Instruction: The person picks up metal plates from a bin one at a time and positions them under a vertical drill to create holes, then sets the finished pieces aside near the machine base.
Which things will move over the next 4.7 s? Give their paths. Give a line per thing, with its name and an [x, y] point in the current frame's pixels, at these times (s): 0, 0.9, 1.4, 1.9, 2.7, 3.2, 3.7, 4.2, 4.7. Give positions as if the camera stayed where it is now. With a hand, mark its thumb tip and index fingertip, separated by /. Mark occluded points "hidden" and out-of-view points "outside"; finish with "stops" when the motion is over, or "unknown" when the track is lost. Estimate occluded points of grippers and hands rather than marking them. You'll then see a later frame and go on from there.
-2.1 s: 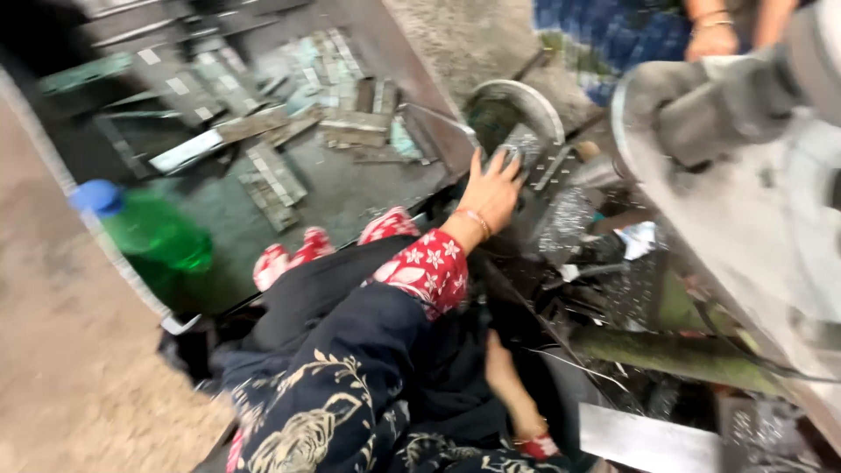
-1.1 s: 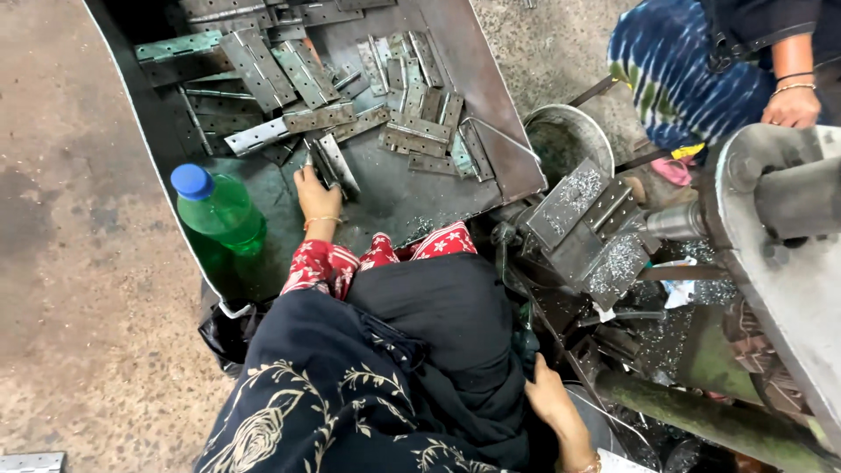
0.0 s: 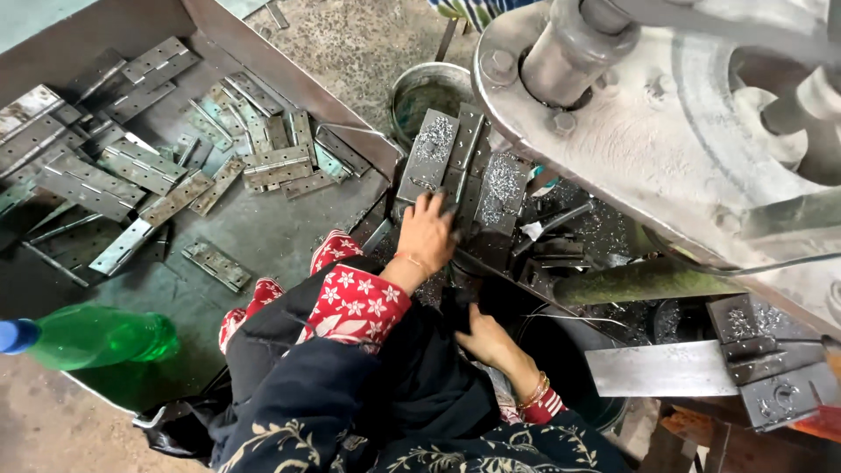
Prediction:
steel hinge with holes: [453, 208] [447, 183] [445, 173] [452, 170] [454, 157] [458, 151] [459, 152] [461, 148] [452, 181]
left hand: [450, 237]/[447, 213] [446, 227]/[443, 215] [449, 219]/[445, 207] [450, 215]/[448, 202] [449, 204]/[445, 192] [455, 193]/[452, 181] [456, 191]/[452, 180] [457, 186]/[454, 175] [443, 228]/[441, 215]
right hand: [458, 335]/[475, 305] [461, 345]/[470, 317] [453, 345]/[462, 316] [444, 332]/[446, 310] [453, 340]/[464, 319] [456, 349]/[462, 322] [451, 347]/[458, 325] [452, 354]/[456, 327] [456, 336]/[466, 319]

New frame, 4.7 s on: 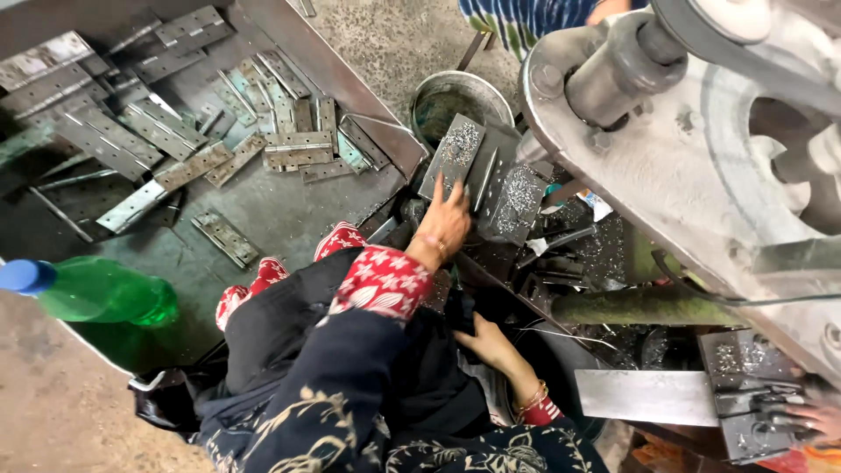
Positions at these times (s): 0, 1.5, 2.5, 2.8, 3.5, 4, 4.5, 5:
steel hinge with holes: [486, 181] [482, 210] [482, 190] [482, 177] [484, 173] [491, 166] [492, 156] [500, 152]
left hand: [463, 227]/[462, 214] [463, 214]/[469, 184] [460, 226]/[460, 215] [462, 220]/[462, 209] [465, 210]/[463, 201] [471, 215]/[468, 204] [470, 201]/[467, 191] [473, 185]/[475, 165]
right hand: [457, 334]/[467, 319] [488, 253]/[494, 234] [457, 344]/[464, 325] [454, 348]/[468, 334] [439, 353]/[446, 327] [450, 345]/[460, 328] [457, 346]/[464, 332] [472, 340]/[473, 323]

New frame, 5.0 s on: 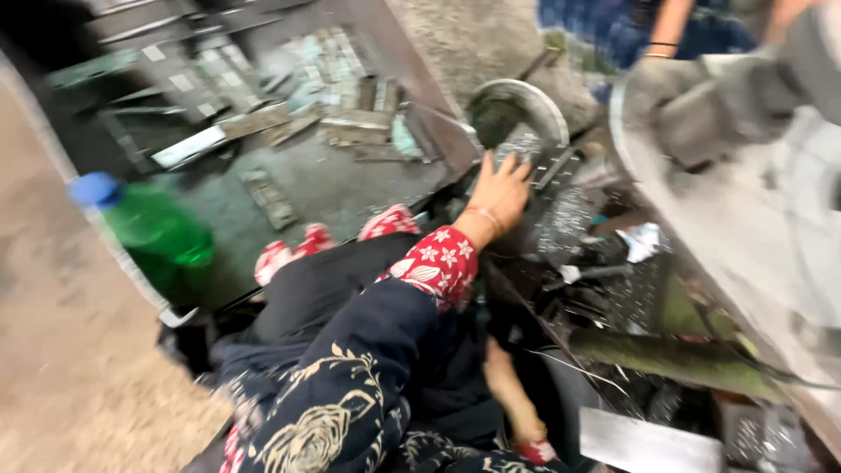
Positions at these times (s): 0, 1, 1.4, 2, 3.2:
steel hinge with holes: [555, 168] [555, 168] [555, 168] [555, 168] [550, 147]
steel hinge with holes: [269, 198] [235, 193] [274, 195] [528, 213] [525, 188]
left hand: [515, 200]/[520, 180] [267, 209]/[236, 186] [278, 198]/[243, 176] [495, 224]/[509, 195] [498, 227]/[494, 219]
right hand: [480, 352]/[483, 335] [487, 348]/[486, 330] [483, 352]/[483, 330] [470, 345]/[482, 334] [463, 350]/[473, 337]

